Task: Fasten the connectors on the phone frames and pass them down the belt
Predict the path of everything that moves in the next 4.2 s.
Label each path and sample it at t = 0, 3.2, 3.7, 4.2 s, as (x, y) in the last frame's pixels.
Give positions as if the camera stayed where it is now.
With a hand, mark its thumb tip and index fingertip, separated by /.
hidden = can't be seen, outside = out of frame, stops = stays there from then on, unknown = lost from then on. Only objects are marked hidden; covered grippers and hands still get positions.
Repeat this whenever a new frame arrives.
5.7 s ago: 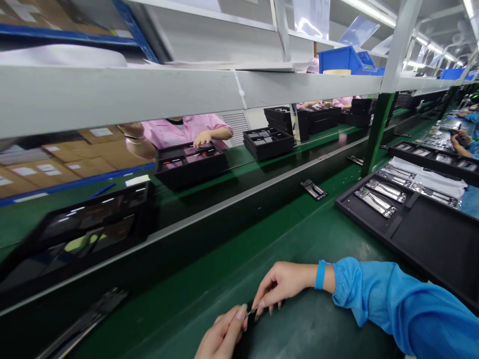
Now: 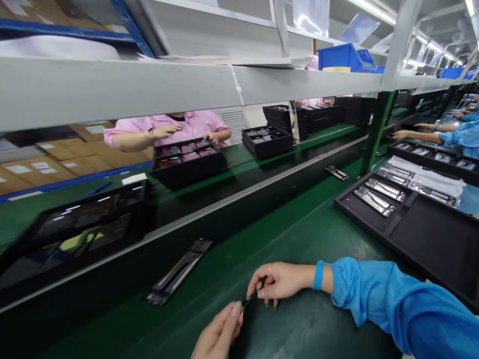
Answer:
right hand: (256, 300)/(248, 300) (254, 343)/(258, 337) (251, 339)/(259, 333) (248, 295)/(262, 298)

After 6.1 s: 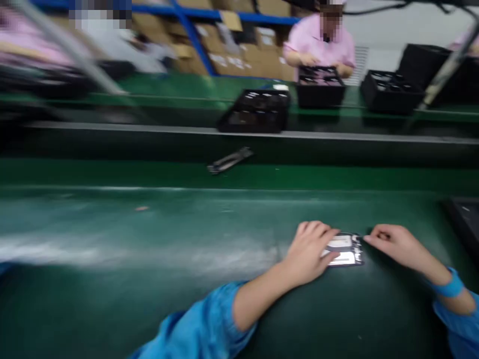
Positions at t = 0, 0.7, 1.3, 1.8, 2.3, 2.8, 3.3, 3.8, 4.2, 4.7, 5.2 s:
black and silver phone frame: (334, 250) (347, 270) (336, 267) (333, 270) (334, 272) (336, 271) (338, 272) (338, 268) (334, 267) (333, 264) (330, 264)
left hand: (341, 256)/(343, 236) (345, 262)/(342, 268) (347, 267)/(344, 274) (349, 268)/(344, 276) (345, 264)/(343, 274) (346, 260)/(344, 268) (347, 257)/(345, 262) (348, 295)/(355, 271) (343, 298)/(357, 268) (348, 296)/(355, 266) (348, 296)/(355, 266)
right hand: (366, 246)/(374, 254) (360, 290)/(374, 295) (357, 274)/(359, 288) (356, 271)/(361, 286) (356, 268)/(363, 279) (356, 268)/(363, 279) (355, 268)/(371, 279) (388, 270)/(374, 260) (373, 255)/(365, 272) (364, 259)/(370, 276) (358, 260)/(367, 278)

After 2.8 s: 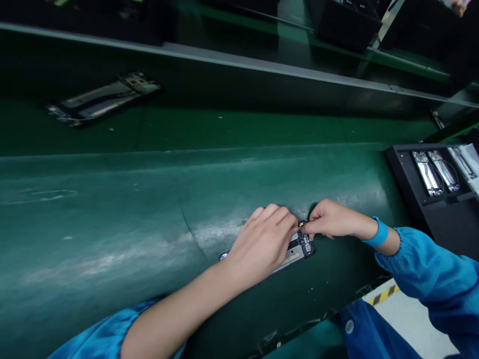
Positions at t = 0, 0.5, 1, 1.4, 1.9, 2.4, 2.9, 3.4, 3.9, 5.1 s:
thin black cable: hidden hidden hidden hidden (322, 222) (316, 228) (310, 217) (315, 207) (318, 219) (301, 220)
left hand: (293, 226)/(292, 234) (294, 223)/(293, 227) (296, 261)/(303, 235) (291, 264)/(305, 231) (296, 261)/(303, 229) (296, 262)/(303, 230) (294, 258)/(299, 230) (297, 257)/(301, 228) (297, 256)/(299, 228) (262, 238)/(268, 224)
right hand: (305, 230)/(312, 239) (304, 231)/(320, 237) (336, 226)/(322, 219) (322, 215)/(314, 231) (311, 222)/(318, 235) (305, 225)/(316, 237) (311, 208)/(319, 229) (301, 209)/(317, 225) (307, 215)/(321, 231) (303, 228)/(310, 243)

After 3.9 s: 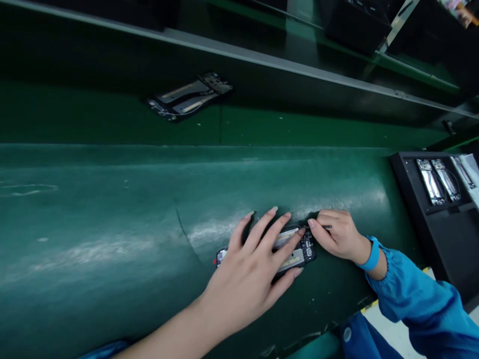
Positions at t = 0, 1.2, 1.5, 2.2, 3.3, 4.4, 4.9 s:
black and silver phone frame: (269, 253) (270, 258) (270, 258) (272, 258) (270, 259) (291, 278) (300, 280)
thin black cable: (323, 226) (304, 226) (276, 233) (277, 233) (293, 226) hidden hidden
left hand: (299, 264)/(302, 234) (264, 244)/(269, 229) (245, 236)/(247, 245) (247, 240)/(249, 245) (290, 222)/(293, 229) (298, 239)/(304, 221) (302, 239)/(308, 208)
right hand: (312, 221)/(325, 239) (306, 234)/(313, 251) (306, 235)/(313, 252) (306, 235)/(312, 253) (304, 232)/(310, 248) (308, 233)/(316, 246) (312, 232)/(324, 244)

